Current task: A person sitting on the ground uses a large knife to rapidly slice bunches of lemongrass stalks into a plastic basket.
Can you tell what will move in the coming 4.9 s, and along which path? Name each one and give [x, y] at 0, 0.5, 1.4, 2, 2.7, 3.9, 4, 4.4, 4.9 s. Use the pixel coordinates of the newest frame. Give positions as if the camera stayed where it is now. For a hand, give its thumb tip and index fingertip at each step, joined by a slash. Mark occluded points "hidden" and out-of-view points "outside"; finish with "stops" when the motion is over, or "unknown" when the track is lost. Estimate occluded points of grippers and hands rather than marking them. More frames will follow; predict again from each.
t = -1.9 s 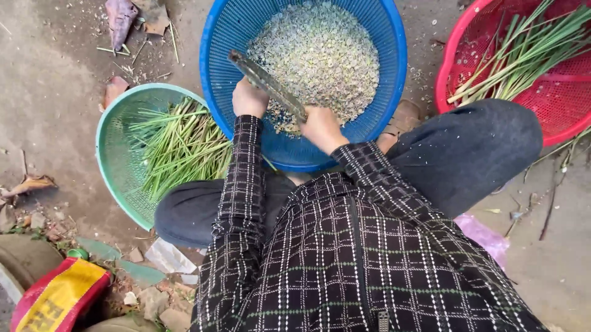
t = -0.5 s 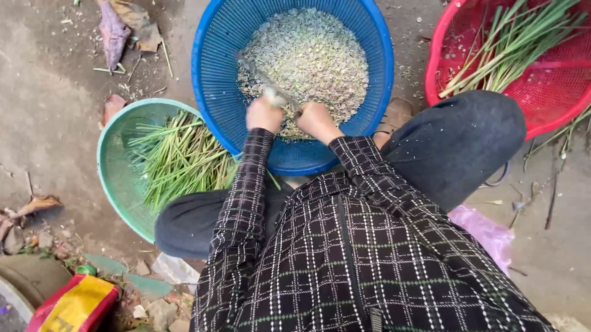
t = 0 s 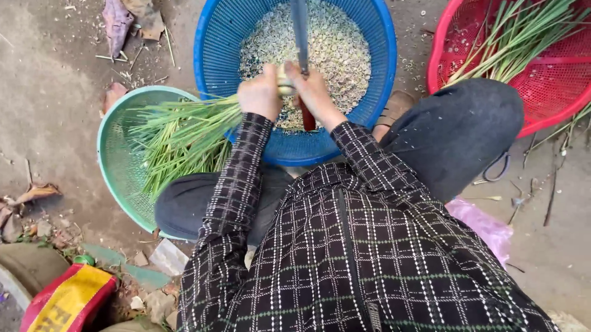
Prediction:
large knife with reddish handle: [302, 55] [260, 64] [278, 74] [342, 31] [282, 73] [280, 72] [258, 100] [262, 89] [288, 92]
bunch of lemongrass stalks: [242, 103] [266, 119] [260, 89] [274, 106] [263, 81] [261, 145] [232, 143] [239, 144] [258, 107]
left hand: [274, 82]/[268, 72] [292, 133]/[288, 123] [273, 92]/[266, 88] [304, 92]/[301, 83] [276, 83]/[271, 75] [282, 121]/[279, 112] [262, 115]/[260, 110] [266, 122]/[265, 116] [267, 114]/[262, 106]
right hand: [287, 67]/[285, 78] [270, 104]/[272, 92] [294, 108]/[301, 83] [348, 62]/[356, 18] [311, 104]/[303, 88] [295, 97]/[293, 103] [288, 111]/[288, 107] [285, 114]/[288, 108] [297, 125]/[307, 121]

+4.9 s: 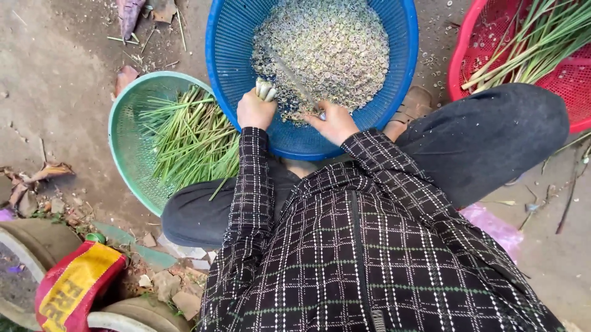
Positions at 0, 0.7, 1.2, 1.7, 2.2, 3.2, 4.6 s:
large knife with reddish handle: [294, 81] [281, 79] [288, 76] [266, 81] [276, 76] [279, 65] [300, 50]
bunch of lemongrass stalks: [261, 96] [269, 132] [287, 136] [260, 131] [246, 127] [266, 128] [271, 131]
left hand: [271, 104]/[266, 94] [289, 108]/[283, 101] [306, 117]/[300, 111] [289, 118]/[285, 107] [281, 110]/[276, 103] [286, 111]/[283, 103] [301, 100]/[288, 89]
right hand: [301, 117]/[312, 113] [307, 111]/[313, 117] [310, 112]/[313, 113] [301, 108]/[302, 109] [311, 109]/[312, 114] [306, 104]/[311, 109] [286, 90]/[301, 90]

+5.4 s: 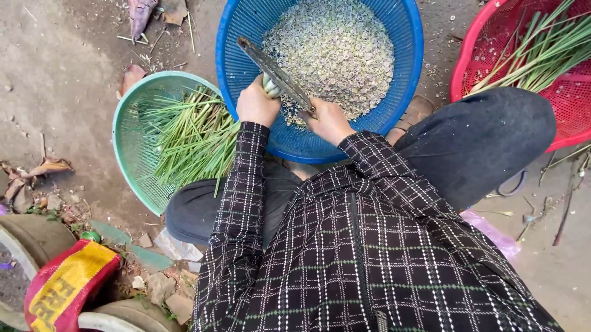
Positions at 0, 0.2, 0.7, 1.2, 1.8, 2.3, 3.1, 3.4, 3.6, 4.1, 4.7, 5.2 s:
large knife with reddish handle: [280, 79] [277, 89] [281, 82] [279, 86] [280, 88] [301, 72] [295, 78] [253, 72] [258, 66] [281, 51] [286, 59] [290, 58]
bunch of lemongrass stalks: [254, 112] [243, 123] [267, 133] [255, 136] [249, 128] [259, 128] [231, 103] [242, 110] [229, 99] [248, 98] [250, 99] [205, 68]
left hand: [274, 97]/[268, 80] [269, 97]/[265, 88] [288, 113]/[285, 105] [281, 109]/[277, 100] [274, 105]/[271, 96] [289, 115]/[288, 107] [257, 83]/[258, 80] [259, 77]/[258, 68] [274, 86]/[270, 71] [276, 88]/[274, 77] [289, 97]/[291, 89] [256, 75]/[260, 63]
right hand: [299, 115]/[311, 117] [301, 120]/[312, 122] [306, 116]/[310, 120] [306, 119]/[312, 123] [307, 119]/[312, 126] [323, 111]/[327, 115] [304, 106]/[309, 109] [296, 108]/[296, 107] [293, 100]/[297, 100] [305, 87]/[312, 95] [302, 79]/[308, 89] [300, 88]/[310, 97]

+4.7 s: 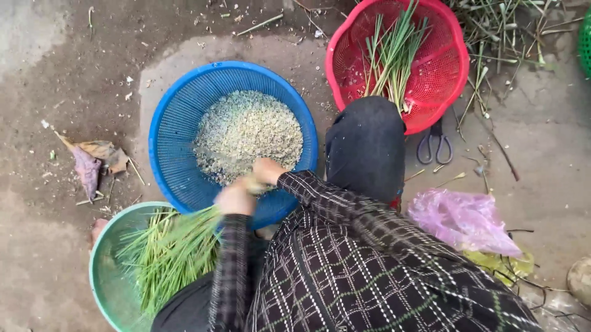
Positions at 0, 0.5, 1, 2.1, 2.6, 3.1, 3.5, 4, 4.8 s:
large knife with reddish handle: [235, 166] [234, 166] [234, 144] [211, 127] [240, 141] [240, 148] [220, 169] [218, 166] [225, 165]
bunch of lemongrass stalks: [219, 210] [166, 211] [198, 191] [198, 194] [214, 207] [207, 215] [210, 217] [227, 220] [234, 194]
left hand: [250, 193]/[249, 186] [208, 195]/[208, 185] [249, 187]/[248, 172] [244, 178]/[235, 161] [240, 179]/[227, 167] [228, 185]/[224, 180] [227, 185]/[221, 180] [243, 192]/[239, 190] [244, 191]/[241, 188]
right hand: [255, 174]/[264, 178] [252, 183]/[265, 185] [257, 177]/[265, 171] [220, 173]/[224, 156] [227, 173]/[238, 166] [247, 178]/[256, 170] [244, 183]/[236, 175] stops

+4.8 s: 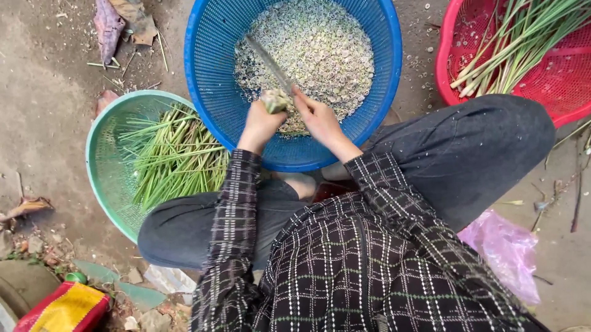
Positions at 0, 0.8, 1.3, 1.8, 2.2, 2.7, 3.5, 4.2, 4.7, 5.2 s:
large knife with reddish handle: [279, 74] [268, 71] [275, 73] [289, 77] [275, 71] [270, 74] [273, 84] [291, 52] [287, 61] [292, 55]
bunch of lemongrass stalks: [268, 111] [263, 128] [239, 132] [259, 141] [258, 141] [250, 140] [233, 127] [262, 133] [273, 146] [265, 141]
left hand: [281, 112]/[277, 108] [289, 113]/[284, 113] [277, 113]/[272, 108] [284, 117]/[285, 109] [288, 121]/[286, 112] [280, 117]/[279, 111] [260, 105]/[262, 105] [297, 125]/[298, 119] [307, 140]/[312, 134] [299, 119]/[295, 110]
right hand: [296, 103]/[290, 93] [292, 100]/[288, 91] [297, 105]/[295, 97] [303, 98]/[298, 91] [294, 101]/[294, 96] [293, 98]/[290, 92] [297, 107]/[297, 104] [302, 97]/[302, 73] [289, 116]/[299, 76] [299, 103]/[305, 70]

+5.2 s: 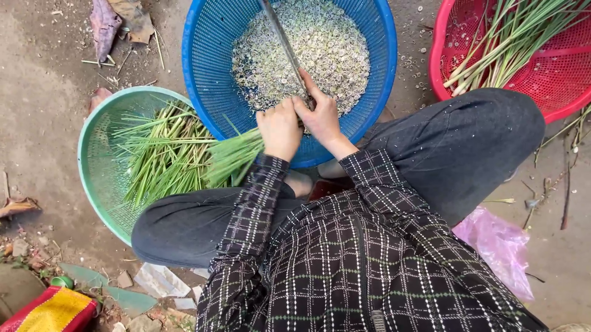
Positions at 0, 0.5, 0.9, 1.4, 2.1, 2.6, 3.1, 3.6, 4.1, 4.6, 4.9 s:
large knife with reddish handle: [288, 53] [288, 50] [265, 73] [298, 78] [295, 83] [268, 75] [279, 71] [265, 77] [292, 78] [288, 77] [263, 78]
bunch of lemongrass stalks: [260, 138] [241, 128] [247, 137] [253, 137] [258, 140] [251, 138] [245, 95] [246, 128] [259, 143] [260, 139] [243, 130]
left hand: [294, 118]/[290, 109] [272, 100]/[269, 92] [274, 108]/[271, 104] [280, 113]/[280, 106] [283, 120]/[283, 114] [277, 121]/[277, 115] [258, 95]/[256, 92] [276, 100]/[271, 104] [288, 115]/[284, 109] [284, 115]/[283, 108] [264, 104]/[263, 102]
right hand: [294, 101]/[301, 68] [308, 85]/[299, 73] [289, 103]/[283, 90] [302, 92]/[296, 93] [301, 92]/[294, 95] [290, 98]/[287, 95] [300, 101]/[293, 95] [290, 104]/[286, 100] [299, 88]/[295, 92] [299, 91]/[295, 92] [291, 110]/[286, 100]

